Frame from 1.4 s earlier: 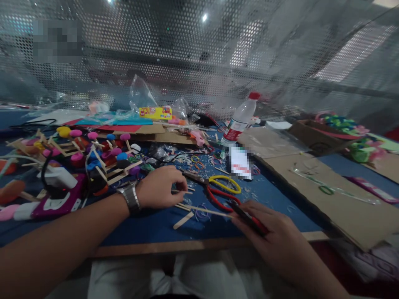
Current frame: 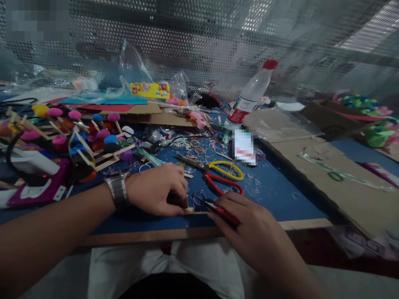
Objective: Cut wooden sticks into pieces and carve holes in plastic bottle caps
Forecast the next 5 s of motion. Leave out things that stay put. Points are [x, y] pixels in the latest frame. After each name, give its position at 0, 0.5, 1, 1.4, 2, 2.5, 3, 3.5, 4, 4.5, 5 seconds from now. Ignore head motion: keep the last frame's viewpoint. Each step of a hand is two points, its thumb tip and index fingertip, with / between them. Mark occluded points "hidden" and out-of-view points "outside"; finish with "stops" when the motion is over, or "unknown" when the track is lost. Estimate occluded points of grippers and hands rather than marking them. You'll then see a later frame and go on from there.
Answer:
red utility knife: [223, 213] [220, 209] [218, 209] [217, 208] [216, 207] [217, 207] [235, 213] [232, 212] [230, 212] [228, 210] [227, 208]
left hand: [184, 213]/[184, 214] [186, 213]/[186, 215] [186, 213]/[186, 214] [186, 213]/[185, 213] [185, 213]/[186, 213] [186, 217]/[184, 213] [188, 216]/[186, 215] [190, 214]/[189, 216] [189, 210]/[192, 216] [185, 204]/[190, 216] unknown
right hand: [213, 209]/[211, 215] [212, 206]/[213, 214] [210, 208]/[214, 215] [209, 208]/[215, 217] [208, 207]/[213, 215] [209, 206]/[214, 215] [225, 207]/[219, 199] [222, 208]/[216, 197] [220, 209]/[215, 196] [221, 209]/[214, 194] [221, 209]/[213, 193]

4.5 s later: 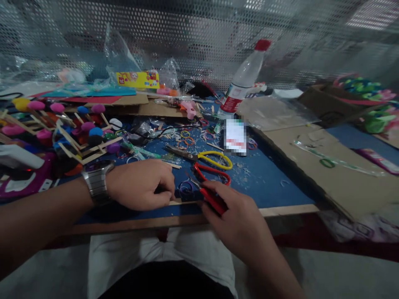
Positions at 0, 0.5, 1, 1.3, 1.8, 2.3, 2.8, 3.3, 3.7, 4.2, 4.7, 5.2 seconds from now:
red utility knife: [212, 199] [210, 198] [212, 199] [224, 209] [208, 243] [205, 257] [211, 275] [209, 274] [204, 268] [206, 277] [205, 275] [200, 275]
thin wooden stick: [187, 203] [188, 202] [189, 203] [194, 202] [190, 203] [192, 203] [197, 206] [199, 209] [200, 210] stops
right hand: [205, 199]/[199, 184] [205, 199]/[199, 184] [203, 197]/[199, 184] [221, 212]/[208, 200] [212, 246]/[189, 228] [202, 255]/[186, 229] [194, 242]/[190, 246] [191, 244]/[188, 249] [183, 240]/[188, 246] [188, 241]/[190, 256] [187, 241]/[190, 257] [185, 243]/[186, 255]

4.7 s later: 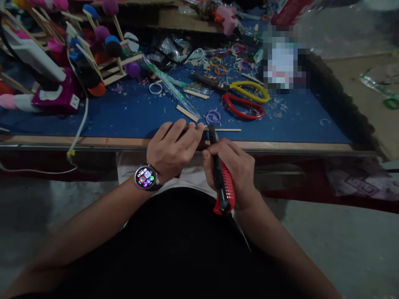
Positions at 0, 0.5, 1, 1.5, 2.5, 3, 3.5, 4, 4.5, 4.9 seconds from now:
red utility knife: [221, 174] [214, 177] [212, 175] [206, 177] [206, 178] [205, 175] [208, 172] [232, 168] [248, 166] [232, 156]
thin wooden stick: [223, 130] [221, 131] [219, 129] [217, 129] [216, 127] [218, 127] [217, 128] [214, 129] [216, 128] [212, 127]
left hand: [193, 140]/[207, 127] [193, 138]/[203, 125] [194, 138]/[201, 125] [189, 137]/[197, 125] [186, 137]/[193, 125] [187, 139]/[193, 125] [180, 140]/[192, 126] [184, 143]/[191, 127] [184, 139]/[195, 125] [187, 138]/[195, 124]
right hand: [206, 153]/[207, 164] [203, 156]/[202, 166] [201, 150]/[201, 161] [199, 153]/[196, 165] [194, 151]/[192, 161] [192, 154]/[190, 160] [192, 165]/[193, 162] [211, 156]/[211, 156] [235, 182]/[240, 135] [229, 167]/[228, 136]

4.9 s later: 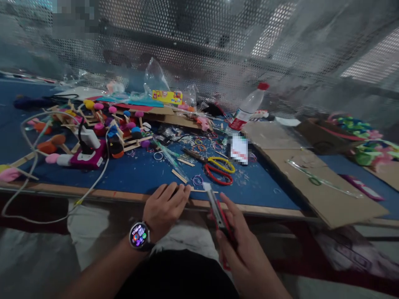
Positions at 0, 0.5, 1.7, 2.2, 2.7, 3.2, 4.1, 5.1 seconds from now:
red utility knife: [219, 218] [203, 215] [205, 211] [204, 209] [203, 203] [203, 202] [207, 205] [211, 213]
left hand: [184, 197]/[190, 187] [185, 195]/[191, 186] [189, 197]/[194, 186] [190, 199]/[197, 188] [188, 198]/[195, 185] [179, 196]/[185, 173] [186, 204]/[190, 185] [191, 204]/[195, 188]
right hand: [218, 228]/[215, 199] [206, 228]/[200, 193] [203, 223]/[201, 189] [204, 226]/[202, 190] [202, 216]/[201, 184] [206, 220]/[200, 185] [209, 218]/[202, 186] [211, 216]/[204, 187]

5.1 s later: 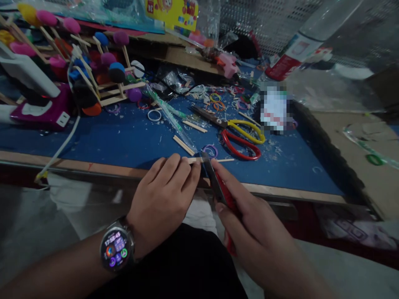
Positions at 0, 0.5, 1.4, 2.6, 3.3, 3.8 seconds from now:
red utility knife: [219, 196] [223, 202] [210, 181] [209, 184] [274, 157] [275, 160]
left hand: [192, 183]/[200, 163] [192, 184]/[201, 163] [192, 177]/[201, 165] [193, 178]/[199, 162] [209, 188]/[201, 156] [206, 156]/[208, 156]
right hand: [220, 200]/[213, 161] [222, 207]/[211, 164] [209, 203]/[209, 161] [213, 211]/[209, 166] [283, 157]/[281, 137] [221, 158]/[209, 152]

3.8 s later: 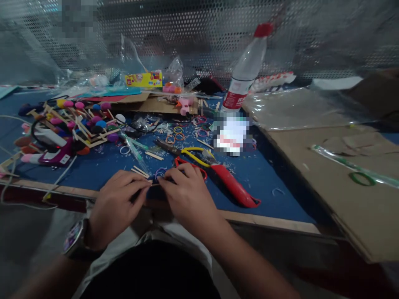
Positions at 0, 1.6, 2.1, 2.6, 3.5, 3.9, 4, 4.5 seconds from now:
thin wooden stick: [156, 184] [150, 187] [151, 186] [150, 183] [148, 173] [145, 176] [145, 176] [147, 179]
left hand: [147, 186]/[153, 186] [132, 184]/[137, 188] [132, 182]/[137, 185] [130, 182]/[134, 184] [141, 175]/[138, 182] [136, 176]/[141, 184] [136, 176]/[142, 184] [140, 177]/[140, 188]

